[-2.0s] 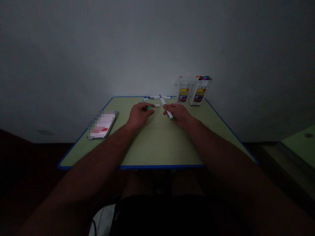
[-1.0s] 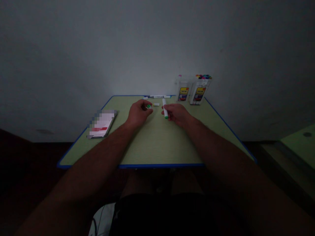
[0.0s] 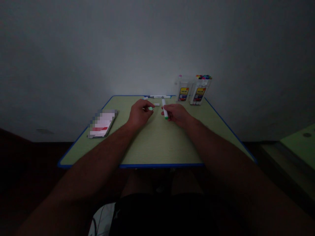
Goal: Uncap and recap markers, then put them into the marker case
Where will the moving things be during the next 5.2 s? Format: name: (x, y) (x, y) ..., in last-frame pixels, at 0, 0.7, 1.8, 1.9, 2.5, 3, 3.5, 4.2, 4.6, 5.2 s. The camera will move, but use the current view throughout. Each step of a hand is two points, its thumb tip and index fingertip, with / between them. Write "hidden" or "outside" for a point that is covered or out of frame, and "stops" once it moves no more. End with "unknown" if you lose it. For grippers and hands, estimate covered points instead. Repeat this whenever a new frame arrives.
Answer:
left hand: (151, 111)/(153, 107) (151, 111)/(153, 108) (149, 107)/(147, 104) (148, 107)/(146, 104) (147, 108)/(146, 104) (151, 109)/(149, 106) (154, 110)/(152, 106) (155, 112)/(154, 107) (151, 112)/(152, 107) (149, 113)/(150, 109)
right hand: (163, 107)/(162, 109) (163, 107)/(163, 110) (165, 110)/(165, 112) (166, 109)/(165, 111) (171, 105)/(171, 106) (170, 106)/(170, 107) (170, 108)/(170, 108) (170, 109)/(170, 108) (165, 105)/(168, 104) (161, 109)/(163, 105)

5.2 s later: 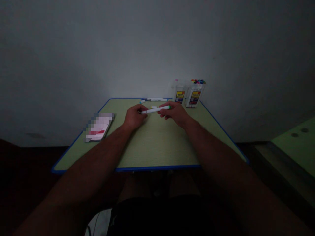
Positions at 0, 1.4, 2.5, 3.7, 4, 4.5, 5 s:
white marker with green end: (158, 109) (161, 108) (159, 108) (159, 109) (160, 107) (160, 108) (150, 108)
white cap with green end: (145, 112) (146, 111) (142, 110) (144, 111) (145, 109) (148, 108) (138, 103)
left hand: (146, 116)/(147, 112) (150, 113)/(149, 111) (148, 112)/(146, 110) (151, 113)/(149, 111) (151, 113)/(147, 107) (153, 112)/(150, 106) (153, 110)/(151, 107)
right hand: (159, 112)/(160, 108) (162, 108)/(166, 107) (164, 108)/(166, 106) (163, 110)/(164, 108) (167, 109)/(167, 105) (167, 111)/(166, 109) (162, 112)/(160, 112)

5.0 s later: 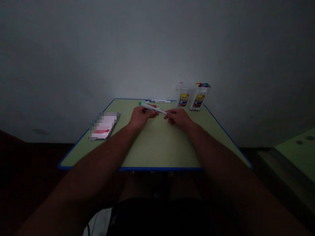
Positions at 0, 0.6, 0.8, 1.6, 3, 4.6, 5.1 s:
white marker with green end: (155, 109) (148, 108) (149, 109) (160, 112) (191, 75) hidden hidden
white cap with green end: (143, 104) (141, 101) (149, 96) (170, 109) (203, 67) hidden hidden
left hand: (157, 111)/(156, 108) (147, 105)/(150, 105) (151, 105)/(153, 107) (157, 117)/(157, 112) (157, 122)/(157, 117) stops
right hand: (166, 114)/(164, 114) (167, 112)/(167, 114) (167, 112)/(167, 114) (168, 108)/(170, 107) (204, 63)/(207, 63) unknown

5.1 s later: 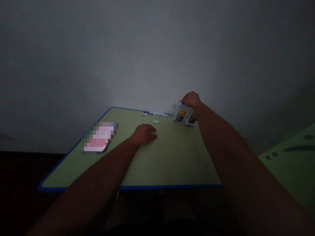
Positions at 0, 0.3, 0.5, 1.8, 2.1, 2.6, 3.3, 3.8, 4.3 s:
white marker with light blue end: (158, 115) (158, 115) (158, 115) (158, 114) (159, 117) (166, 125) stops
white cap with light blue end: (145, 114) (145, 114) (145, 114) (145, 114) (145, 114) (145, 114) (145, 114) (145, 116) (146, 121)
left hand: (156, 135)/(155, 130) (156, 136)/(155, 131) (156, 136)/(156, 131) (149, 128)/(149, 128) (149, 128)/(149, 128) (149, 129)/(149, 128) (141, 121)/(140, 115) (145, 119)/(146, 114) (147, 124)/(147, 121)

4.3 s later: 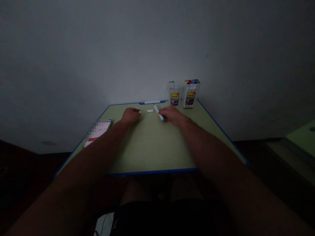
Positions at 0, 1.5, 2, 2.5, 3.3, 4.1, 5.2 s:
white cap with light blue end: (140, 112) (143, 121) (143, 121) (143, 121) (142, 121) (139, 115) (142, 117)

